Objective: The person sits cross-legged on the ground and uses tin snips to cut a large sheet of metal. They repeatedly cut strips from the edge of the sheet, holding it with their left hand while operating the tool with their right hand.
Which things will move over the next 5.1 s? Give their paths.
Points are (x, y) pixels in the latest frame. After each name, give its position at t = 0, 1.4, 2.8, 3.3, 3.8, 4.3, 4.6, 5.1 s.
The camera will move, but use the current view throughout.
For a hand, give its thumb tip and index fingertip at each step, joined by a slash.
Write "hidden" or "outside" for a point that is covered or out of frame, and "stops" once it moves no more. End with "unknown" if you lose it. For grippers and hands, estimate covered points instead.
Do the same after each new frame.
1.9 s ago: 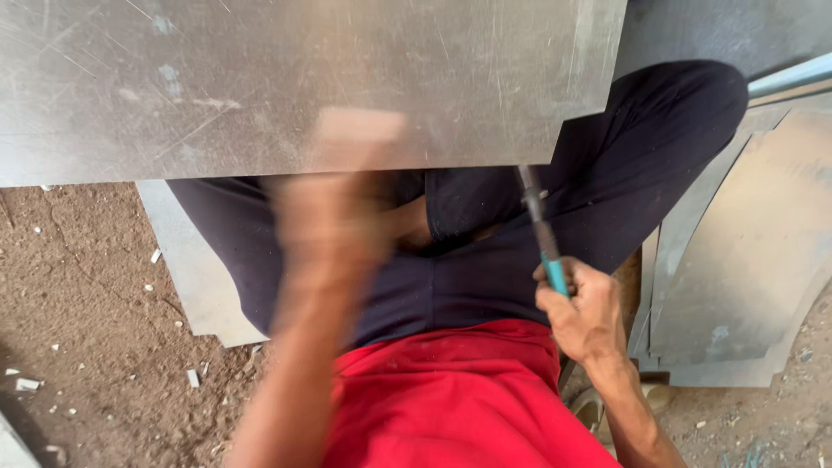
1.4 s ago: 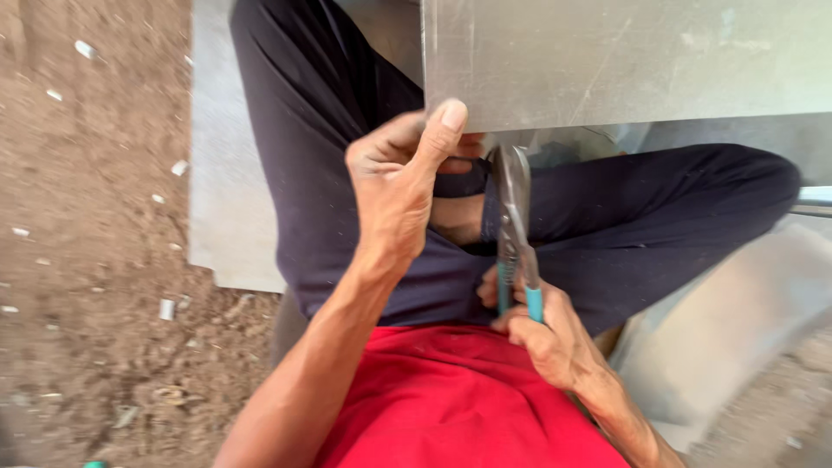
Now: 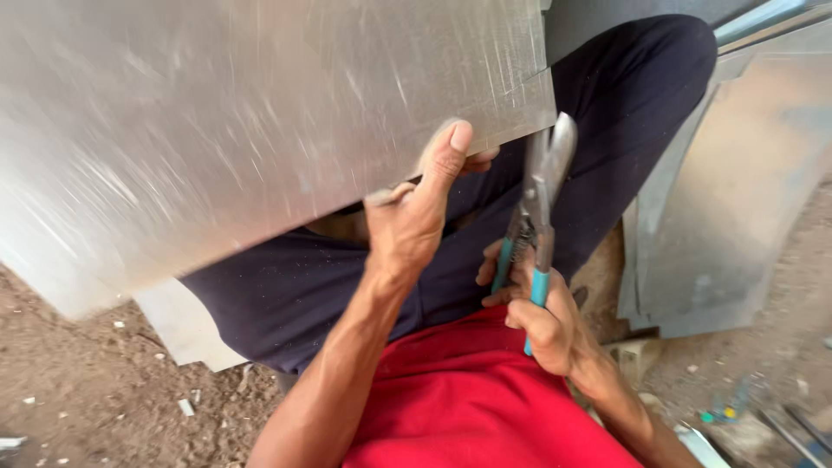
tin snips with teal handles: (536, 227) (513, 229) (484, 240) (546, 217) (540, 216) (526, 229) (503, 216) (463, 192)
large metal sheet: (260, 124) (237, 124) (400, 82) (306, 98) (304, 99) outside outside outside
left hand: (455, 142)/(460, 129) (181, 191)/(150, 165) (297, 125)/(340, 157) (529, 136)/(527, 123) (507, 152)/(500, 140) (445, 144)/(431, 123) (565, 229)/(544, 185) outside/(811, 325)
right hand: (518, 306)/(491, 257) (518, 290)/(513, 290) (514, 316)/(479, 283) (527, 300)/(506, 244) (546, 273)/(540, 272) (542, 296)/(533, 290) (495, 263)/(493, 256) (458, 268)/(450, 257)

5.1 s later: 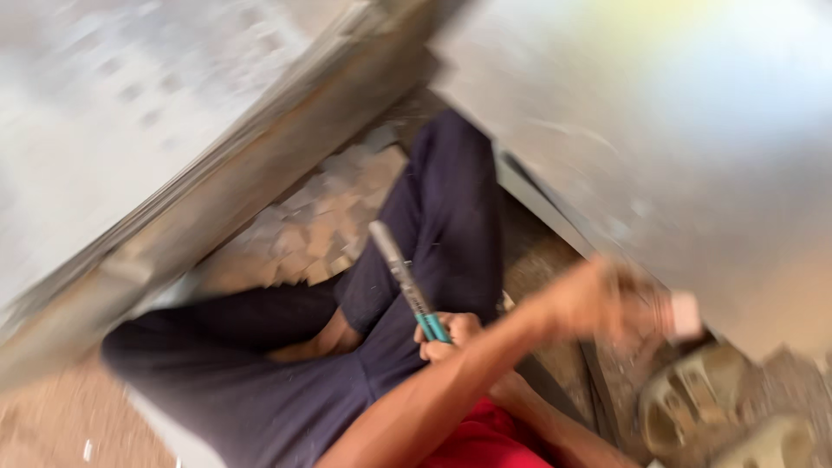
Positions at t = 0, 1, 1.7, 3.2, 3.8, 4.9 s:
tin snips with teal handles: (410, 289) (502, 358) (406, 306) (354, 301) (404, 292) (439, 274)
large metal sheet: (663, 143) (611, 210) stops
large metal sheet with square marks: (130, 110) (130, 110) (130, 110) (231, 246) (221, 266) (231, 279)
left hand: (697, 317)/(681, 284) (455, 354)/(485, 376) (176, 239)/(112, 199) (244, 319)/(250, 306) (260, 279)/(252, 264) (358, 243)/(364, 236)
right hand: (428, 349)/(421, 342) (507, 339)/(487, 329) (442, 386)/(405, 367) (386, 362)/(378, 346) (440, 343)/(408, 329) (465, 313)/(464, 300)

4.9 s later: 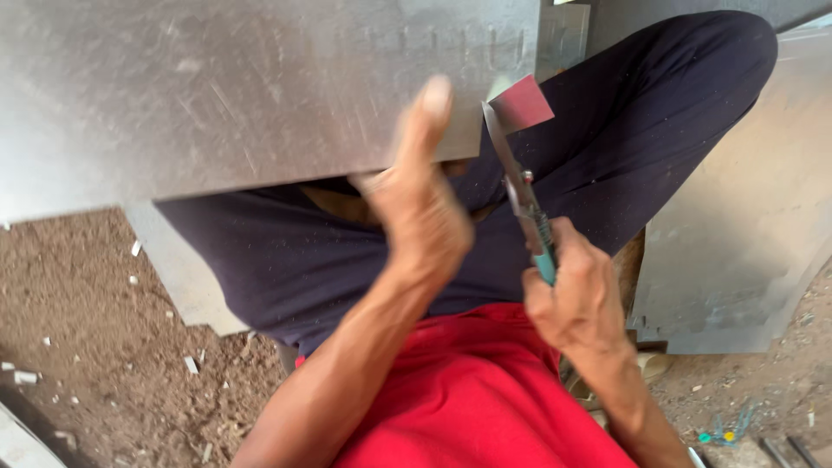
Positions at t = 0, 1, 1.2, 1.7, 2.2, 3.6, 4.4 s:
tin snips with teal handles: (524, 202) (393, 212) (389, 200) (425, 203) (506, 188) (543, 193) (405, 203)
large metal sheet with square marks: (266, 94) (421, 28) (416, 25) (441, 45) (260, 82) (245, 84) outside
left hand: (480, 126)/(476, 114) (257, 166)/(269, 150) (262, 171)/(270, 156) (172, 24)/(226, 88) (475, 103)/(474, 88) outside (258, 162)/(267, 147)
right hand: (540, 263)/(538, 245) (412, 313)/(383, 255) (411, 302)/(384, 250) (447, 289)/(442, 284) (485, 284)/(462, 233) (544, 260)/(531, 251) (429, 294)/(397, 253)

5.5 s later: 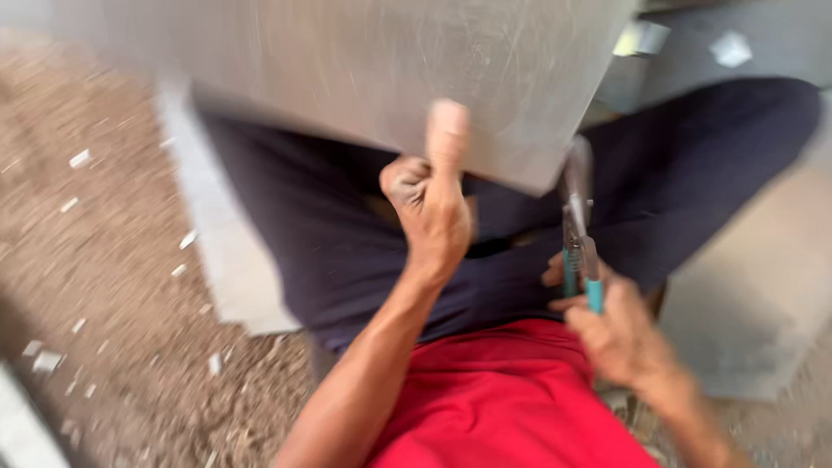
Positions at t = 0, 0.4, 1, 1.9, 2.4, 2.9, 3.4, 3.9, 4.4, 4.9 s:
tin snips with teal handles: (580, 234) (567, 223) (573, 215) (480, 223) (448, 191) (559, 241) (573, 209) (573, 203) (546, 212) (561, 223)
large metal sheet with square marks: (377, 72) (379, 95) (387, 91) (511, 54) (472, 50) (486, 59) (397, 59) (422, 46) outside outside
left hand: (456, 113)/(470, 176) (564, 150)/(562, 138) (544, 148)/(540, 152) (371, 156)/(374, 138) (365, 157)/(366, 148) (455, 64)/(466, 118) (569, 133)/(565, 122) (583, 118)/(567, 107) (479, 105)/(467, 91) (739, 303)/(707, 242)
right hand: (571, 305)/(549, 253) (544, 302)/(526, 246) (568, 273)/(564, 259) (489, 313)/(457, 264) (456, 277)/(446, 269) (559, 311)/(521, 274) (549, 284)/(531, 231) (567, 258)/(564, 247) (552, 276)/(541, 267) (534, 280)/(522, 274)

